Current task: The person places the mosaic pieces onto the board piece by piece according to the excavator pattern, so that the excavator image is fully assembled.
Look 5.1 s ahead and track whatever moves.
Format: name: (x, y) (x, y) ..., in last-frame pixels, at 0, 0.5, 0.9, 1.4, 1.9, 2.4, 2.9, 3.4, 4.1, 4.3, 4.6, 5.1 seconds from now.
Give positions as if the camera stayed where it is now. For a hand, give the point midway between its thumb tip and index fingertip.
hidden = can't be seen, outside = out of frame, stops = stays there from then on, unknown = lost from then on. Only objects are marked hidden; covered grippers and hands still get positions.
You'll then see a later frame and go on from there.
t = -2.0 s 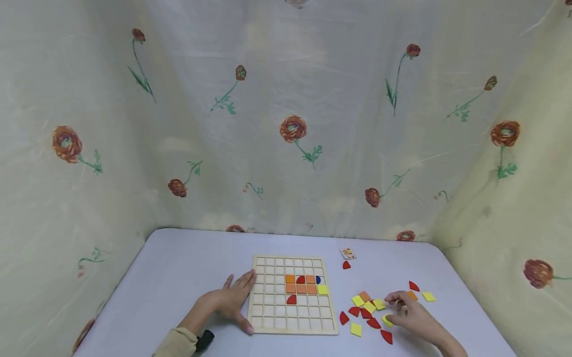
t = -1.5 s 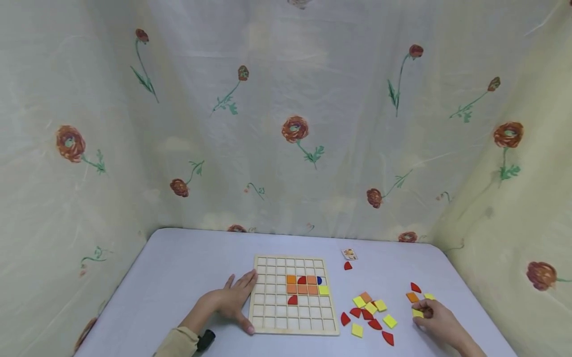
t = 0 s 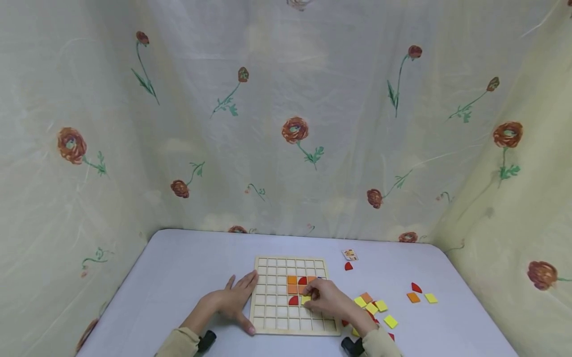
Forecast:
yellow square tile: (432, 297) (432, 297) (432, 297) (431, 297) (430, 296) (385, 285) (322, 298) (314, 300) stops
right hand: (308, 293) (307, 293) (333, 281) (411, 284) (427, 290) (384, 280) (325, 292) (318, 293) (357, 276) (385, 276) (417, 280) (413, 282)

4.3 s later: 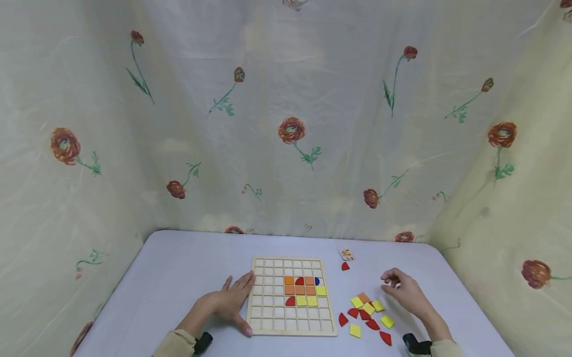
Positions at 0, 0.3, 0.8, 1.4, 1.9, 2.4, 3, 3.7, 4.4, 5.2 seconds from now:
red quarter-circle tile: (412, 287) (412, 287) (411, 287) (382, 289) (328, 302) (322, 300) stops
red quarter-circle tile: (345, 266) (345, 266) (345, 266) (345, 266) (345, 266) (345, 266) (346, 267) (346, 267) (346, 272) (346, 278)
right hand: (381, 276) (414, 280) (410, 282) (380, 284) (330, 295) (323, 294) (344, 268) (348, 263) (348, 270) (347, 274)

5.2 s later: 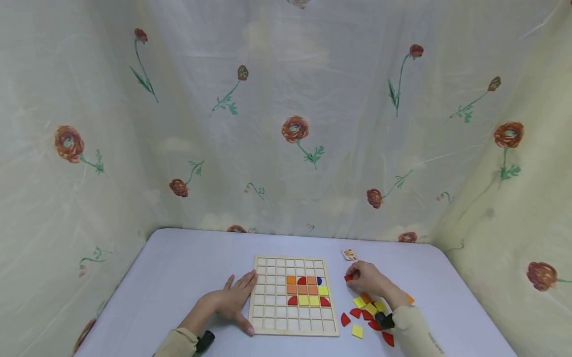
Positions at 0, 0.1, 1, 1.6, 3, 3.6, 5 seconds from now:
red quarter-circle tile: (349, 278) (349, 279) (329, 309) stops
yellow square tile: (380, 306) (380, 306) (380, 306) (380, 306) (379, 304) (362, 298) (316, 311)
right hand: (349, 274) (348, 275) (328, 302) (329, 305) (377, 296) (362, 293) (317, 304)

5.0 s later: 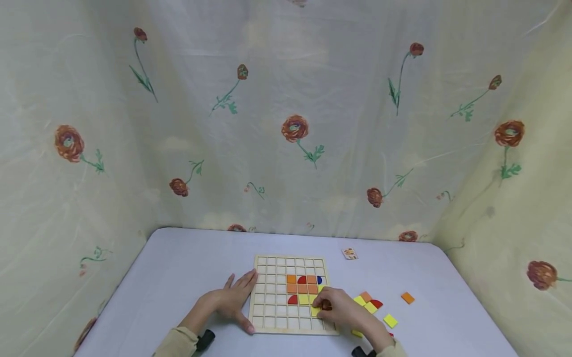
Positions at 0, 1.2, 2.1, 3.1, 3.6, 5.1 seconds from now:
yellow square tile: (391, 320) (388, 320) (334, 309) (304, 310) stops
right hand: (318, 303) (387, 314) (337, 302) (308, 303) (350, 288) (384, 289)

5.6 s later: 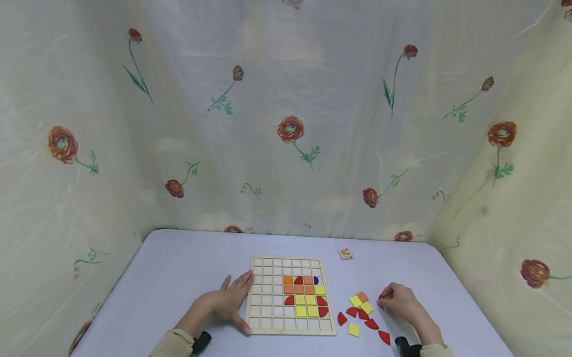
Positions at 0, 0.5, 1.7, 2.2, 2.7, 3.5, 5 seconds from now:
red quarter-circle tile: (382, 297) (339, 291) (289, 309) stops
red quarter-circle tile: (384, 337) (384, 337) (384, 337) (384, 337) (384, 333) (384, 326) (327, 286)
right hand: (381, 292) (338, 285) (293, 303) (301, 304) (362, 321) (382, 321) (330, 280)

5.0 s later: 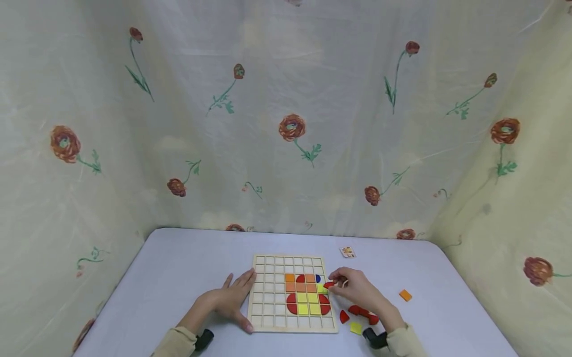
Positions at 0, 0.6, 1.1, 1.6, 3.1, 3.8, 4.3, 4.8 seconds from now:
red quarter-circle tile: (329, 285) (291, 270) stops
yellow square tile: (369, 306) (369, 306) (369, 306) (369, 306) (369, 306) (367, 301) (369, 303) (327, 278)
right hand: (331, 278) (296, 264) (295, 262) (303, 261) (373, 295) (366, 296) (369, 297) (330, 273)

